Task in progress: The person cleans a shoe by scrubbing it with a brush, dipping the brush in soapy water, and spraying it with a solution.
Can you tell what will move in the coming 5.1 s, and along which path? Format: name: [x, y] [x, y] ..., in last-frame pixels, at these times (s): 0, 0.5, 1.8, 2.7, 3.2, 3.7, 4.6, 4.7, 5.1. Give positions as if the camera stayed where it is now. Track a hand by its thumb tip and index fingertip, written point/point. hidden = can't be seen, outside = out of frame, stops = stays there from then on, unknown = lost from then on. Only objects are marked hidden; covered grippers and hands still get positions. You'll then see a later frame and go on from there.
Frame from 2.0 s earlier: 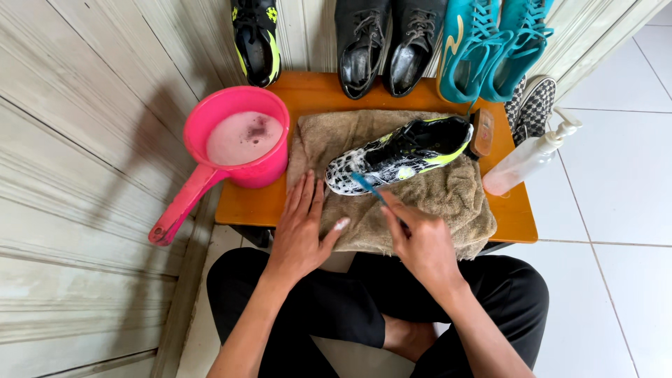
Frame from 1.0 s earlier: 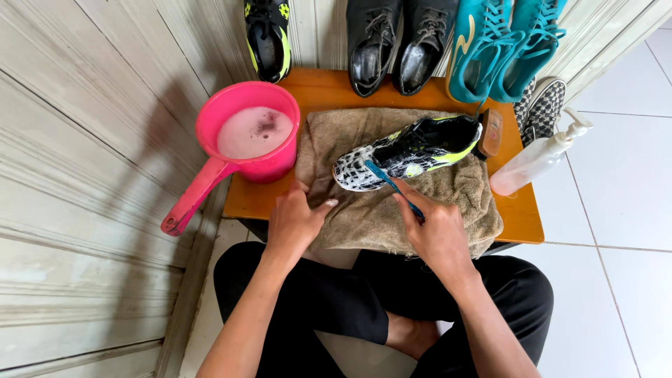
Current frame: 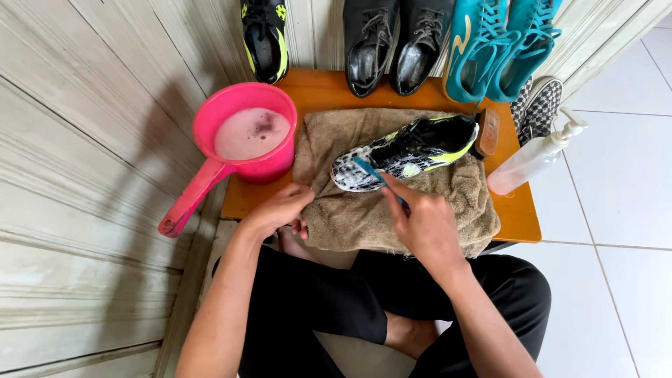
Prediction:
blue toothbrush: [380, 181] [387, 189] [394, 197] [421, 171] [429, 175] [418, 177] [390, 186] [390, 180] [379, 190]
left hand: [318, 192]/[313, 201] [316, 183]/[321, 205] [359, 196]/[342, 153] [361, 187]/[344, 151] [359, 185]/[343, 153] [359, 184]/[341, 154] [355, 178]/[341, 150] [356, 180]/[341, 150] [359, 191]/[343, 153]
right hand: [387, 196]/[383, 183] [393, 203]/[388, 193] [398, 213]/[393, 196] [426, 186]/[421, 171] [434, 187]/[429, 174] [419, 190]/[413, 186] [392, 200]/[387, 188] [394, 196]/[389, 183] [383, 205]/[380, 201]

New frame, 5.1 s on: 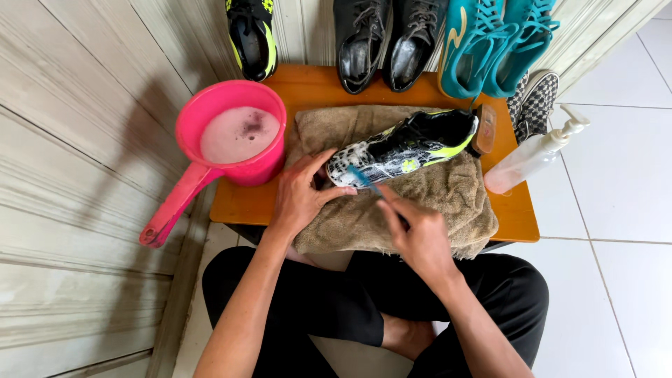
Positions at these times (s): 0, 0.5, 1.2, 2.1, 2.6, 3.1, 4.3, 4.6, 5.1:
blue toothbrush: [375, 190] [363, 165] [353, 170] [382, 180] [383, 186] [403, 186] [387, 201] [392, 192] [383, 196]
left hand: [354, 191]/[336, 151] [356, 197]/[336, 155] [355, 196]/[337, 156] [356, 196]/[339, 153] [355, 196]/[339, 154] [356, 194]/[339, 153] [352, 191]/[338, 154] [354, 193]/[340, 155] [326, 166]/[337, 156]
right hand: [379, 206]/[375, 202] [371, 176]/[363, 169] [367, 175]/[354, 170] [391, 195]/[386, 185] [389, 198]/[388, 191] [408, 200]/[403, 199] [392, 216]/[388, 202] [399, 208]/[393, 195] [385, 209]/[382, 212]

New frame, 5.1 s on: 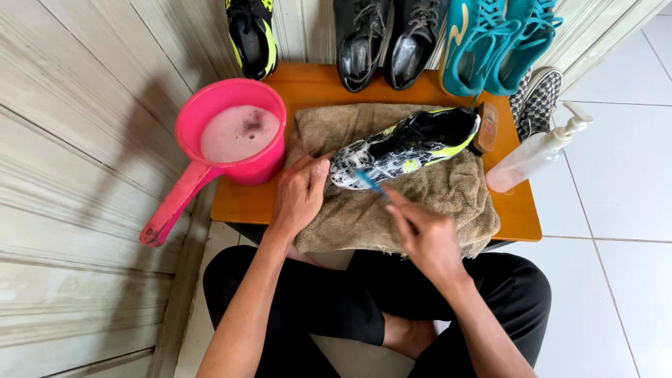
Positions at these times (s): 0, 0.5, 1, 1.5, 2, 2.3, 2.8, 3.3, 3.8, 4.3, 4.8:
blue toothbrush: [382, 194] [397, 203] [380, 185] [356, 167] [355, 160] [354, 165] [369, 168] [384, 170] [395, 183] [398, 190] [394, 199]
left hand: [325, 165]/[336, 155] [322, 164]/[334, 152] [309, 180]/[333, 153] [308, 181]/[330, 156] [309, 184]/[331, 158] [309, 184]/[333, 158] [309, 184]/[330, 154] [309, 182]/[330, 153] [309, 184]/[330, 154] [312, 186]/[328, 182] [312, 182]/[329, 180]
right hand: [385, 208]/[381, 210] [401, 217]/[398, 208] [387, 203]/[384, 191] [367, 182]/[365, 179] [367, 162]/[357, 157] [368, 169]/[358, 161] [386, 178]/[374, 166] [398, 183]/[390, 169] [400, 197]/[394, 188] [402, 204]/[396, 194] [397, 211]/[390, 199]

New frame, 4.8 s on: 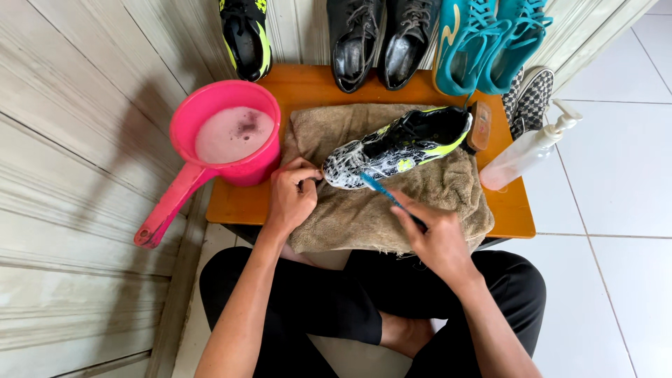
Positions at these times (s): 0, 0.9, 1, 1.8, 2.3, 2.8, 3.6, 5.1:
blue toothbrush: [390, 197] [437, 170] [427, 175] [415, 194] [421, 189] [406, 194] [361, 187] [366, 146]
left hand: [308, 182]/[325, 180] [308, 182]/[324, 183] [308, 182]/[324, 184] [308, 182]/[327, 153] [308, 182]/[327, 154] [308, 182]/[326, 153] [308, 180]/[326, 155] [309, 184]/[325, 159]
right hand: [392, 209]/[385, 197] [443, 185]/[438, 169] [430, 190]/[426, 177] [417, 202]/[411, 193] [425, 204]/[419, 193] [406, 209]/[401, 197] [367, 204]/[360, 194] [372, 157]/[365, 145]

